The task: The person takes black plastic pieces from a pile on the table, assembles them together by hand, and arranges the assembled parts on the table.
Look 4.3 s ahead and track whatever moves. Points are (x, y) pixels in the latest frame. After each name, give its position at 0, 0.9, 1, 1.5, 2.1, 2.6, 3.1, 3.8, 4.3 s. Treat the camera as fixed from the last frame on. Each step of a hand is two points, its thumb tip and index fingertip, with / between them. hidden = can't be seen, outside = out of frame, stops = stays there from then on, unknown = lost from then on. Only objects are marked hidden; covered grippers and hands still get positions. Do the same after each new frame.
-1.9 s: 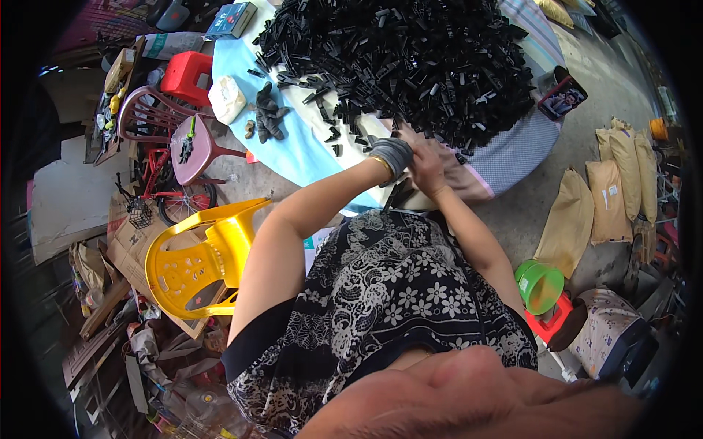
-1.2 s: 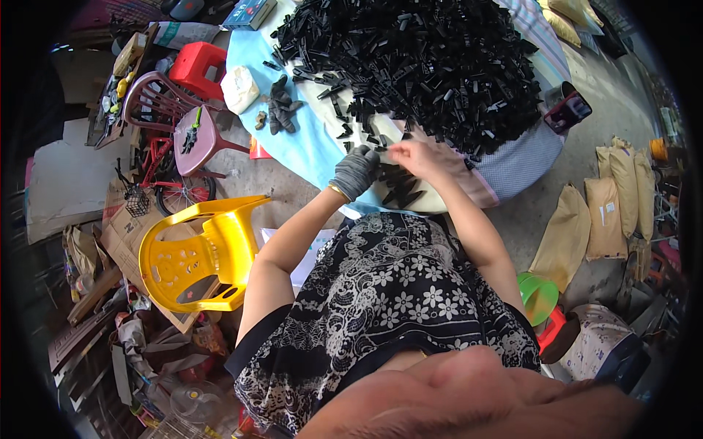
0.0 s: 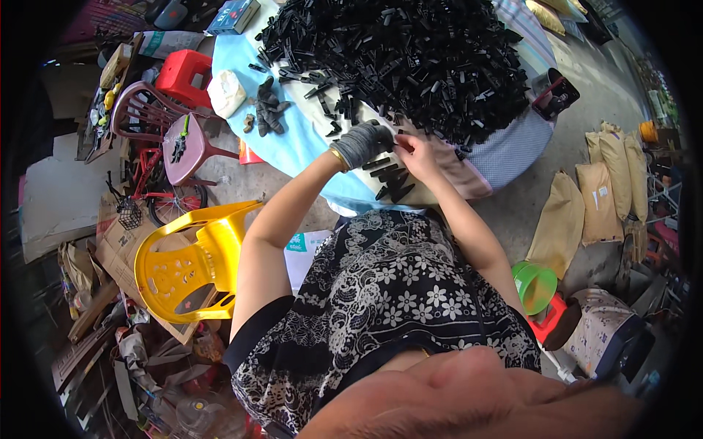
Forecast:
black plastic piece: (397, 144) (400, 155) (400, 155) (407, 161) (407, 160) (391, 163) (390, 156) stops
left hand: (382, 146)/(387, 139) (393, 164)/(382, 151) (392, 164)/(382, 150) (402, 168)/(397, 151) (397, 168)/(395, 155) (390, 175)/(382, 162) (356, 111)/(353, 107) (358, 112)/(359, 105) (360, 118)/(350, 109)
right hand: (393, 149)/(394, 141) (407, 158)/(406, 158) (407, 158)/(406, 158) (408, 159)/(406, 152) (407, 158)/(407, 153) (387, 167)/(386, 168) (397, 149)/(398, 144) (404, 157)/(403, 155) (407, 159)/(408, 154)

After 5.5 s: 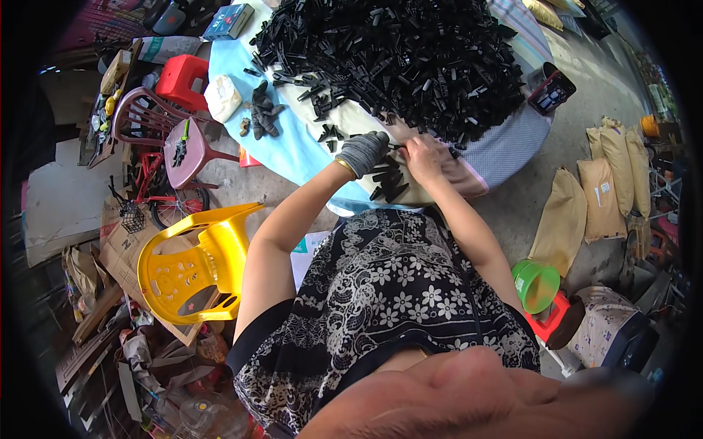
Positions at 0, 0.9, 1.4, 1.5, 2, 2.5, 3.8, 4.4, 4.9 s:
black plastic piece: (394, 147) (398, 151) (397, 148) (394, 155) (361, 160) (359, 160) hidden hidden hidden
left hand: (384, 150)/(378, 145) (392, 158)/(390, 143) (393, 160)/(388, 150) (394, 168)/(388, 157) (354, 167)/(346, 157) (342, 112)/(335, 97) (379, 147)/(376, 138) (384, 150)/(382, 138) (390, 154)/(395, 147)
right hand: (401, 149)/(406, 147) (401, 148)/(400, 145) (396, 156)/(394, 148) (389, 157)/(387, 157) (363, 142)/(359, 134) (400, 145)/(400, 140) stops

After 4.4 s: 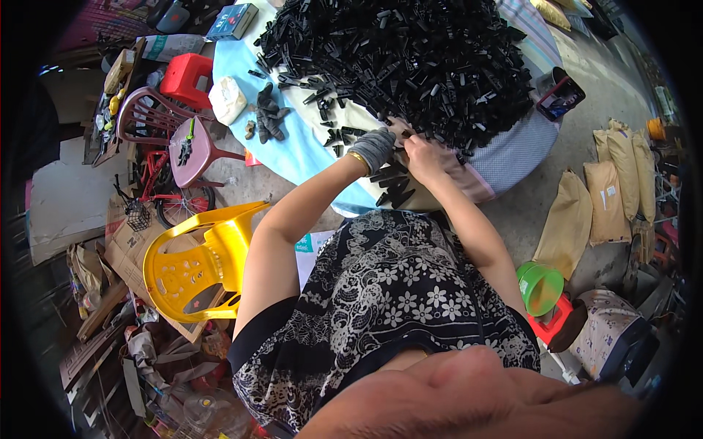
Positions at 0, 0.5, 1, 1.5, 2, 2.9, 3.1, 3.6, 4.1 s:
black plastic piece: (400, 148) (408, 154) (395, 154) (393, 160) (395, 165) hidden hidden hidden hidden
black plastic piece: hidden hidden hidden hidden hidden (402, 132) (399, 138) (397, 146) (401, 149)
left hand: (391, 153)/(389, 141) (396, 157)/(401, 150) (400, 169)/(399, 138) (372, 144)/(370, 126) (368, 138)/(361, 132) (400, 142)/(401, 131) (391, 150)/(392, 142) (386, 153)/(383, 146) (390, 153)/(387, 147)
right hand: (408, 150)/(405, 147) (406, 152)/(405, 147) (397, 159)/(396, 152) (396, 159)/(403, 156) (405, 123)/(415, 119) (407, 127)/(403, 141) (405, 140)/(408, 147) (400, 152)/(408, 147) (409, 152)/(407, 145)

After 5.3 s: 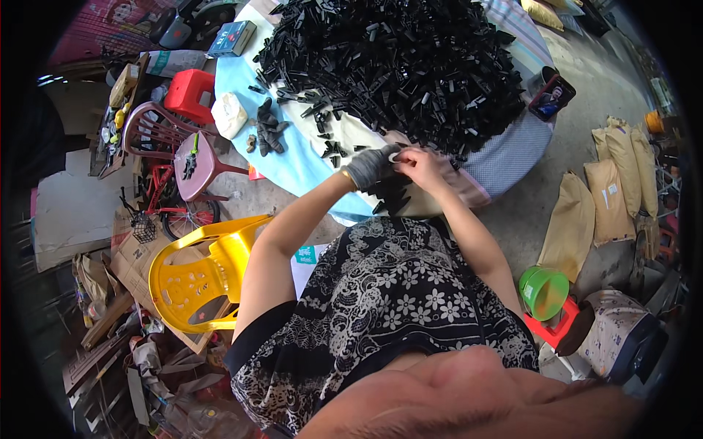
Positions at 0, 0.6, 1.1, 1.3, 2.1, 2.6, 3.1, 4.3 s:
black plastic piece: (393, 161) (395, 176) hidden hidden hidden hidden hidden hidden
black plastic piece: hidden hidden hidden (395, 150) (400, 160) (410, 163) (395, 165) (379, 167)
left hand: (395, 169)/(393, 149) (374, 110)/(381, 99) (377, 122)/(380, 113) (383, 153)/(387, 144) (390, 161)/(390, 156) (402, 160)/(400, 155) (391, 174)/(386, 162) (381, 142)/(380, 133)

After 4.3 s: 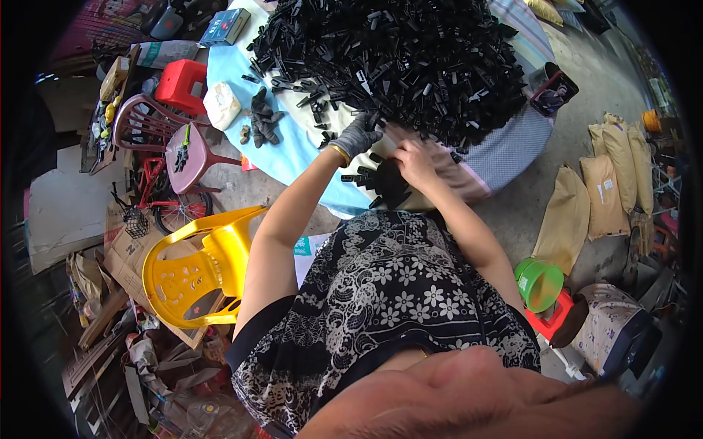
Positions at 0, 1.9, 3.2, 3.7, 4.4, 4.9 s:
black plastic piece: hidden hidden hidden (375, 118) (393, 149) (393, 149)
left hand: (381, 134)/(380, 124) (407, 152)/(405, 147) (381, 110)/(367, 103) (369, 130)/(365, 118) (382, 148)/(380, 143) (381, 151)/(381, 147)
right hand: (397, 160)/(392, 155) (408, 150)/(407, 138) (404, 145)/(412, 142) (415, 143)/(420, 139) (398, 154)/(400, 150) (399, 152)/(399, 149)

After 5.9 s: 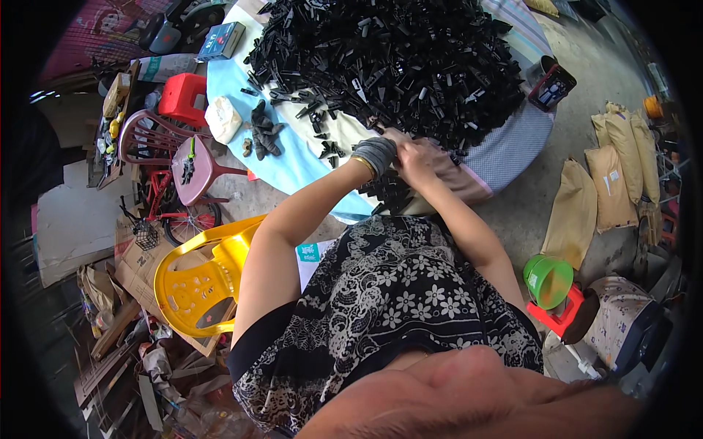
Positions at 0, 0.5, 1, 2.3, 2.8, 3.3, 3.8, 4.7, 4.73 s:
black plastic piece: hidden hidden hidden (395, 145) (397, 150) (414, 156) (403, 147) (399, 160) (399, 160)
left hand: (383, 160)/(384, 156) (384, 162)/(384, 148) (378, 142)/(379, 124) (383, 149)/(381, 141) (390, 153)/(389, 145) (411, 156)/(409, 148) (394, 155)/(401, 135) (384, 124)/(388, 117) (383, 125)/(387, 118)
right hand: (398, 159)/(396, 150) (397, 160)/(395, 152) (394, 167)/(399, 158) (402, 151)/(405, 147) (405, 152)/(402, 144) (408, 153)/(405, 142) (404, 152)/(403, 147) (409, 127)/(408, 125) (409, 129)/(409, 127)

